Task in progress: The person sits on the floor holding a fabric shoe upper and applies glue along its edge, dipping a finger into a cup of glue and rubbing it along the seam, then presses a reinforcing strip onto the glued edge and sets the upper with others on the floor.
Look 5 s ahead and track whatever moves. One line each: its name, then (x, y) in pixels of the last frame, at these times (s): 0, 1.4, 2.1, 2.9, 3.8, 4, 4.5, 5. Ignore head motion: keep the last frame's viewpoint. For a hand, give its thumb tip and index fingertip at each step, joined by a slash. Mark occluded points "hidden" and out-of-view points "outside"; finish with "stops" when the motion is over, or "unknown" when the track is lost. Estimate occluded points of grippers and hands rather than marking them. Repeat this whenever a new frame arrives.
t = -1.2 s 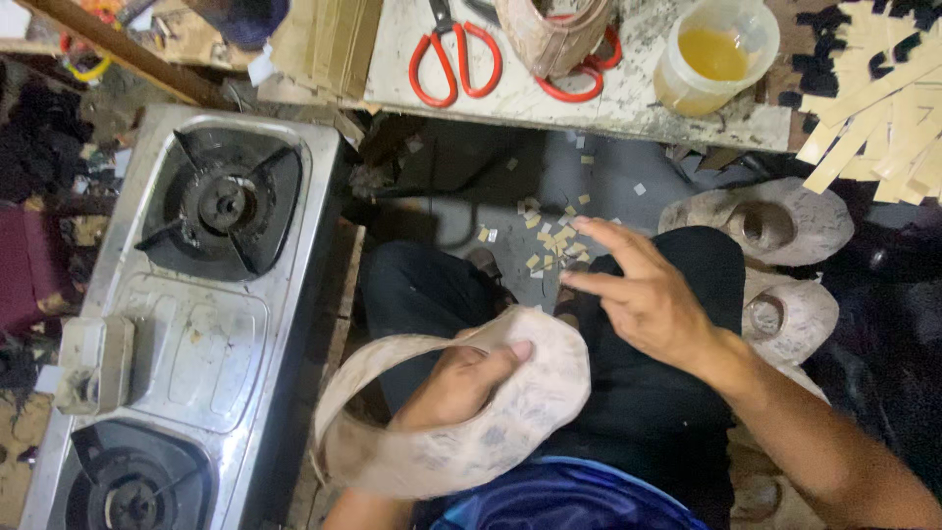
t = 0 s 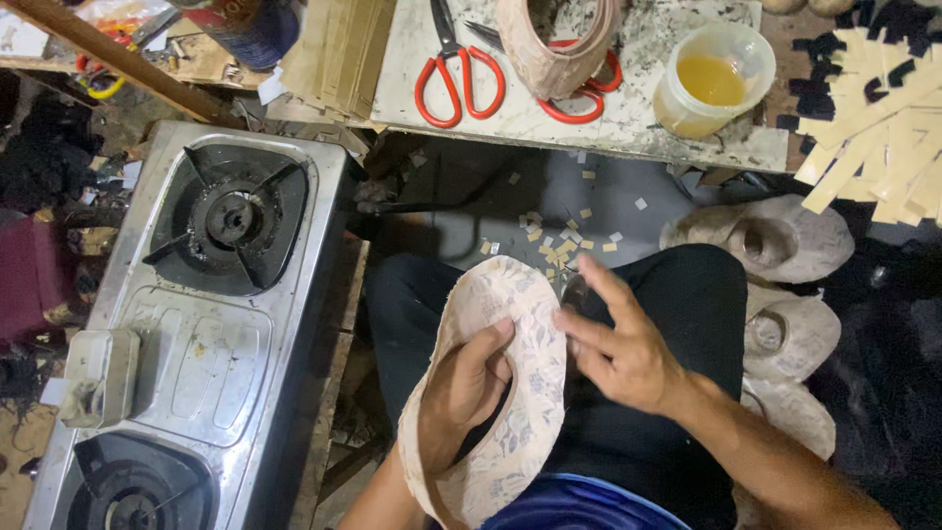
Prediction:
beige fabric shoe upper with brown tab: (508, 375) (514, 378) (509, 345) (501, 354) (510, 320) (501, 313) (504, 310) (489, 307)
left hand: (504, 326)/(517, 296) (517, 331)/(531, 307) (522, 320)/(545, 326) (506, 325)/(528, 326) (530, 306)/(545, 323) (536, 318)/(551, 326) (531, 320)/(548, 318) (524, 298)/(523, 302)
right hand: (574, 339)/(551, 312) (578, 331)/(548, 315) (580, 316)/(570, 268) (660, 213)/(669, 219) (571, 366)/(572, 307) (581, 359)/(570, 329) (585, 351)/(563, 346) (553, 366)/(562, 285)

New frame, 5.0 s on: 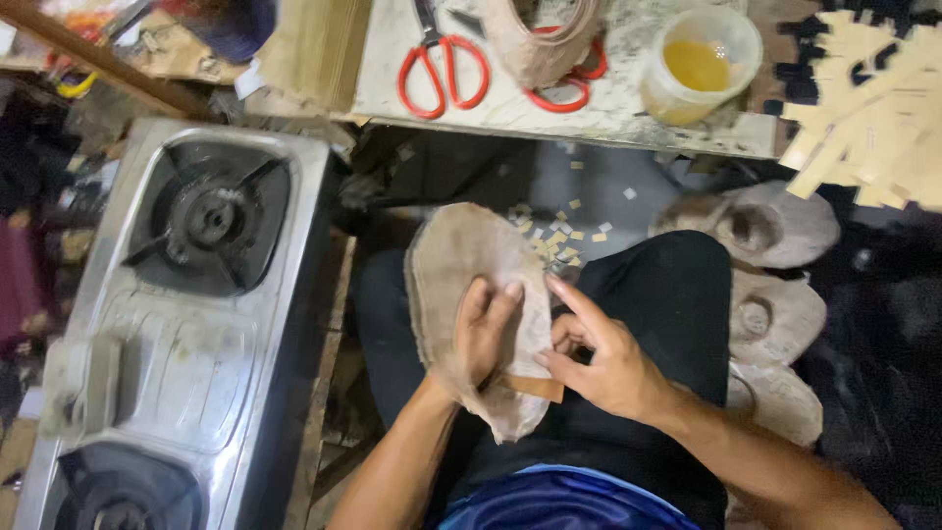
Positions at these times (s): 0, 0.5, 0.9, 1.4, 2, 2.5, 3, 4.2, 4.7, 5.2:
beige fabric shoe upper with brown tab: (478, 302) (388, 337) (423, 346) (489, 325) (507, 296) (452, 330) (719, 267) (922, 396) (820, 233) (824, 224)
left hand: (514, 292)/(513, 295) (471, 322)/(480, 327) (485, 320)/(482, 342) (513, 310)/(534, 294) (512, 305)/(531, 301) (525, 304)/(544, 305) (537, 303)/(554, 298) (572, 304)/(575, 304) (547, 297)/(550, 295) (564, 291)/(564, 290)
right hand: (545, 360)/(552, 277) (699, 189)/(719, 139) (699, 122)/(728, 80) (569, 329)/(547, 292) (571, 349)/(541, 349) (560, 383)/(595, 297) (842, 351)/(930, 302) outside (933, 196)/(924, 206) (857, 275)/(886, 252)

